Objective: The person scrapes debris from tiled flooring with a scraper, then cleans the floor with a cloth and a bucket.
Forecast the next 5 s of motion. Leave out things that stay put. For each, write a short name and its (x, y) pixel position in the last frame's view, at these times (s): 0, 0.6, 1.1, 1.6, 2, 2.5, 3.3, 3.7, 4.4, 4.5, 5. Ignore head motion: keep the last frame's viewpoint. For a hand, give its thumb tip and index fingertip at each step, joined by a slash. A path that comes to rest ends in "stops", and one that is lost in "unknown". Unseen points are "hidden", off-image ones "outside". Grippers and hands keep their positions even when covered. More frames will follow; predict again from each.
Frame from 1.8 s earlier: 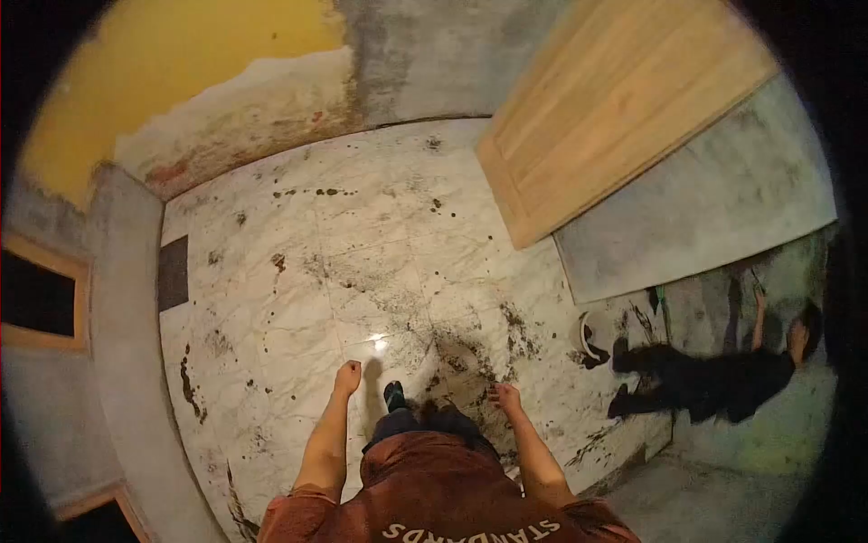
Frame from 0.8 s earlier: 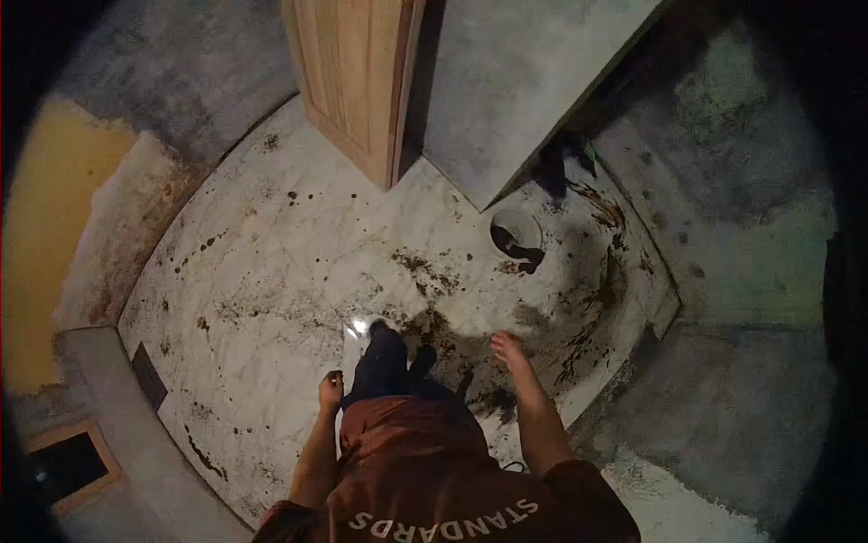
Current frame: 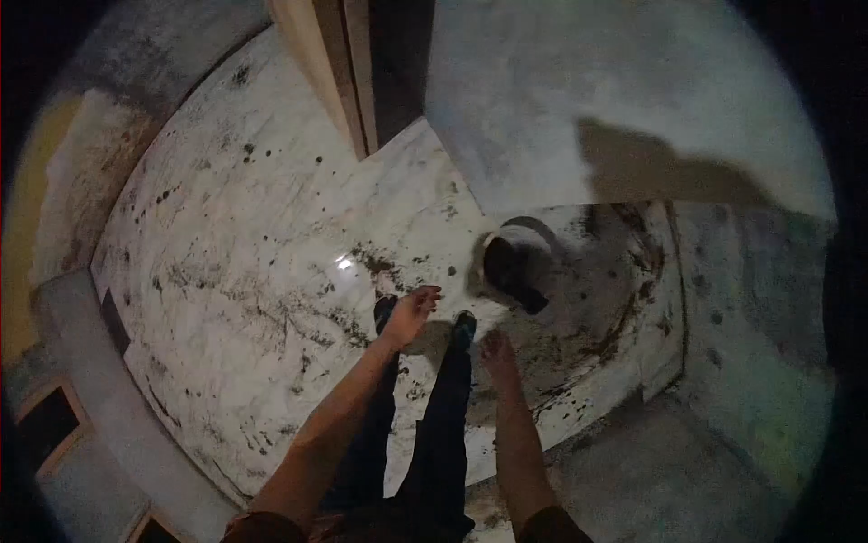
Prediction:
white plastic bucket: (519, 255) (508, 261) (438, 278) (236, 306) (126, 349) (84, 352) (83, 333) (63, 296) (76, 272) (76, 278) (86, 282)
dark brown cloth: (510, 271) (514, 276) (443, 286) (245, 297) (140, 327) (98, 335) (58, 329) hidden hidden hidden hidden
green-handled metal scraper: hidden hidden (448, 252) (215, 272) (109, 317) hidden hidden (53, 294) (69, 273) (69, 277) (85, 276)
left hand: (433, 296)/(438, 294) (409, 329)/(416, 328) (383, 346)/(386, 344) (226, 352)/(243, 352) (146, 391)/(152, 390) (101, 386)/(103, 384) (80, 352)/(85, 349) (65, 326)/(73, 322) (76, 303)/(83, 302) (75, 306)/(83, 307) (85, 311)/(94, 314)
right hand: (504, 335)/(491, 336) (508, 287)/(503, 286) (460, 315)/(456, 321) (273, 319)/(281, 325) (115, 335)/(127, 331) (79, 342)/(74, 336) (29, 332)/(30, 326) unknown

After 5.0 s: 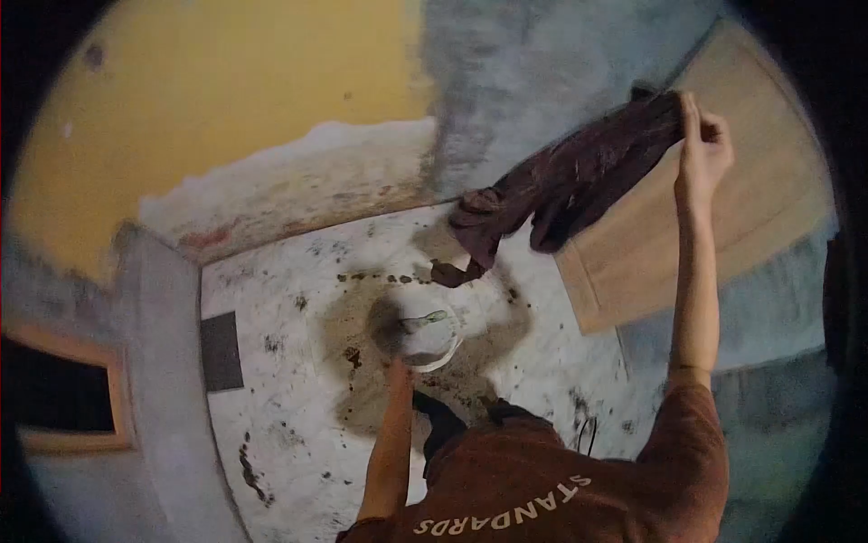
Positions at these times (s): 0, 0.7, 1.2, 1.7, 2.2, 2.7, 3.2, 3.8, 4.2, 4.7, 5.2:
white plastic bucket: (415, 327) (545, 354) (586, 364) (575, 419) (578, 470) (570, 490) (545, 452) (592, 468) (580, 450) (601, 409) (627, 437)
dark brown cloth: (570, 183) (577, 398) (565, 446) (622, 441) (651, 442) (572, 455) (401, 379) stops
green-handled metal scraper: (425, 320) (562, 340) (586, 378) (567, 431) (567, 473) (559, 491) (529, 460) (560, 456) (584, 489) (618, 470) (651, 487)
left hand: (399, 355)/(385, 364) (514, 398)/(520, 391) (561, 404)/(552, 398) (538, 435)/(531, 439) (554, 469)/(537, 466) (559, 484)/(541, 485) (511, 463)/(503, 463) (556, 475)/(551, 467) (550, 450)/(543, 446) (572, 427)/(569, 417) (605, 448)/(599, 444)
right hand: (685, 106)/(687, 113) (598, 362)/(593, 366) (591, 417)/(586, 419) (647, 415)/(645, 409) (675, 424)/(686, 402) (580, 425)/(590, 392) (552, 447)/(554, 451) (561, 448)/(556, 458) (581, 507)/(585, 503) (611, 495)/(605, 485) (639, 507)/(637, 500)

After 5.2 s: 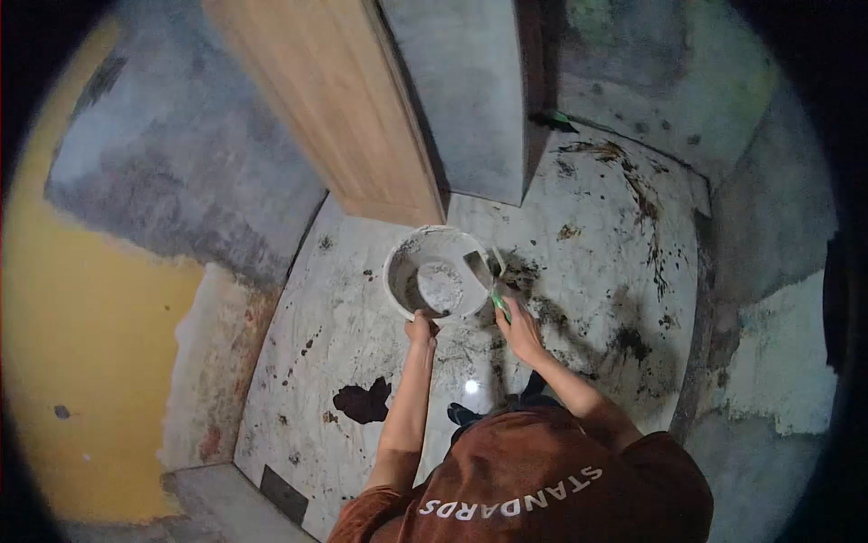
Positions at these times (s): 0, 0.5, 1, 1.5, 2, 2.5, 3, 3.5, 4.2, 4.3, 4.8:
white plastic bucket: (438, 274) (516, 211) (549, 211) (550, 228) (544, 200) (570, 197) (565, 217) hidden hidden hidden hidden
green-handled metal scraper: (488, 284) (583, 258) (629, 277) (535, 252) (539, 222) (556, 209) (557, 235) (484, 229) (358, 226) (346, 219) (319, 226)
left hand: (419, 307)/(418, 309) (496, 243)/(498, 245) (526, 234)/(526, 240) (528, 244)/(533, 249) (508, 231)/(512, 242) (516, 283)/(511, 290) (525, 307)/(523, 309) (475, 359)/(478, 362) (358, 309)/(358, 316) (390, 322)/(391, 331) (333, 317)/(336, 320)
right hand: (499, 313)/(500, 307) (596, 275)/(586, 277) (617, 283)/(625, 286) (548, 259)/(555, 246) (555, 224)/(554, 215) (565, 215)/(569, 206) (566, 237)/(569, 229) (500, 217)/(503, 216) (364, 213)/(368, 213) (348, 208)/(348, 206) (320, 213)/(321, 209)

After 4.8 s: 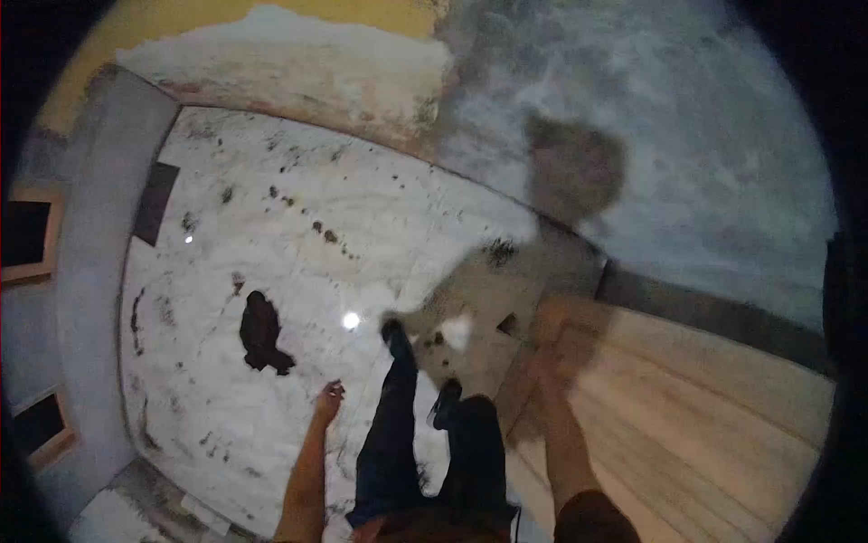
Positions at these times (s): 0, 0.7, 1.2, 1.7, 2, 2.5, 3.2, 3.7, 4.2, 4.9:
green-handled metal scraper: (518, 331) (520, 271) (512, 268) (543, 263) (470, 251) (484, 266) (459, 261) (525, 253) (472, 243) (525, 251)
left hand: (340, 387)/(340, 381) (363, 305)/(363, 299) (385, 268)/(385, 263) (366, 207)/(362, 200) (357, 208)/(352, 193) (321, 230)/(316, 238) (311, 250)/(304, 243) (335, 230)/(328, 225) (371, 237)/(366, 231) (395, 251)/(395, 238)
right hand: (539, 345)/(548, 340) (530, 281)/(535, 276) (525, 276)/(527, 273) (556, 271)/(556, 267) (491, 260)/(491, 256) (497, 272)/(497, 269) (474, 269)/(474, 264) (531, 261)/(533, 256) (485, 248)/(487, 243) (535, 260)/(539, 255)

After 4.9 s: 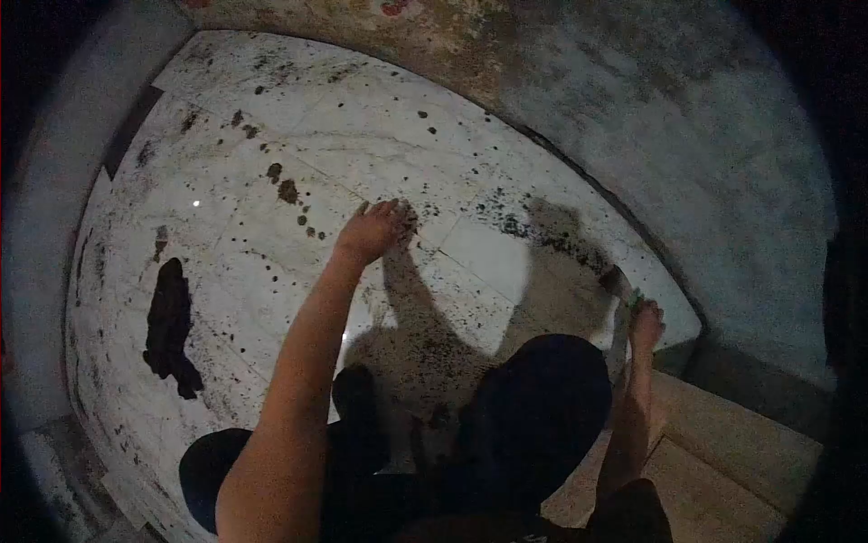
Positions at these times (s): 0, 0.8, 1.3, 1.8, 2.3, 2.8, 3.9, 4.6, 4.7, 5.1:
green-handled metal scraper: (621, 288) (646, 288) (474, 235) (645, 282) (500, 204) (627, 247) (512, 186) (563, 192) (560, 186) (621, 241)
left hand: (392, 231)/(396, 208) (371, 236)/(375, 209) (393, 228)/(395, 205) (305, 250)/(303, 228) (362, 202)/(361, 197) (308, 212)/(310, 186) (459, 262)/(467, 238) (451, 278)/(465, 250) (475, 290)/(490, 258) (493, 300)/(500, 264)
right hand: (636, 307)/(642, 299) (654, 307)/(659, 301) (513, 241)/(510, 230) (657, 300)/(659, 297) (527, 219)/(525, 208) (634, 267)/(634, 259) (534, 197)/(533, 186) (588, 209)/(590, 205) (577, 209)/(582, 202) (625, 264)/(634, 259)

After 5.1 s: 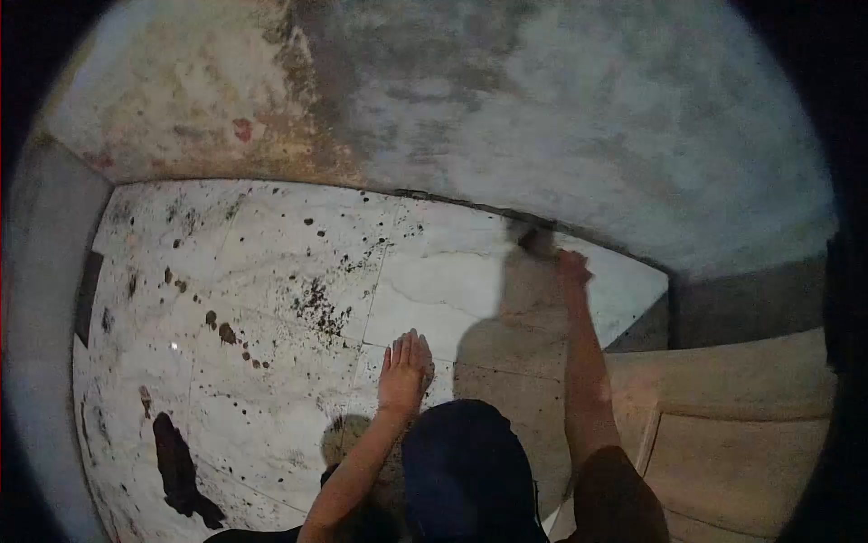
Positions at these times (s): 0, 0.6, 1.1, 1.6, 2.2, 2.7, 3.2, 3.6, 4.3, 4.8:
green-handled metal scraper: (542, 246) (541, 249) (429, 221) (410, 217) (454, 221) (420, 210) (429, 210) (406, 224) (446, 238) (449, 241)
left hand: (424, 370)/(415, 337) (417, 354)/(406, 332) (411, 353)/(402, 335) (412, 348)/(406, 330) (410, 359)/(404, 333) stops
right hand: (556, 266)/(563, 256) (561, 262)/(566, 253) (456, 228)/(463, 221) (436, 226)/(445, 221) (472, 221)/(477, 210) (441, 220)/(445, 214) (458, 216)/(462, 210) (441, 231)/(447, 223) (469, 239)/(473, 231) (473, 252)/(472, 240)

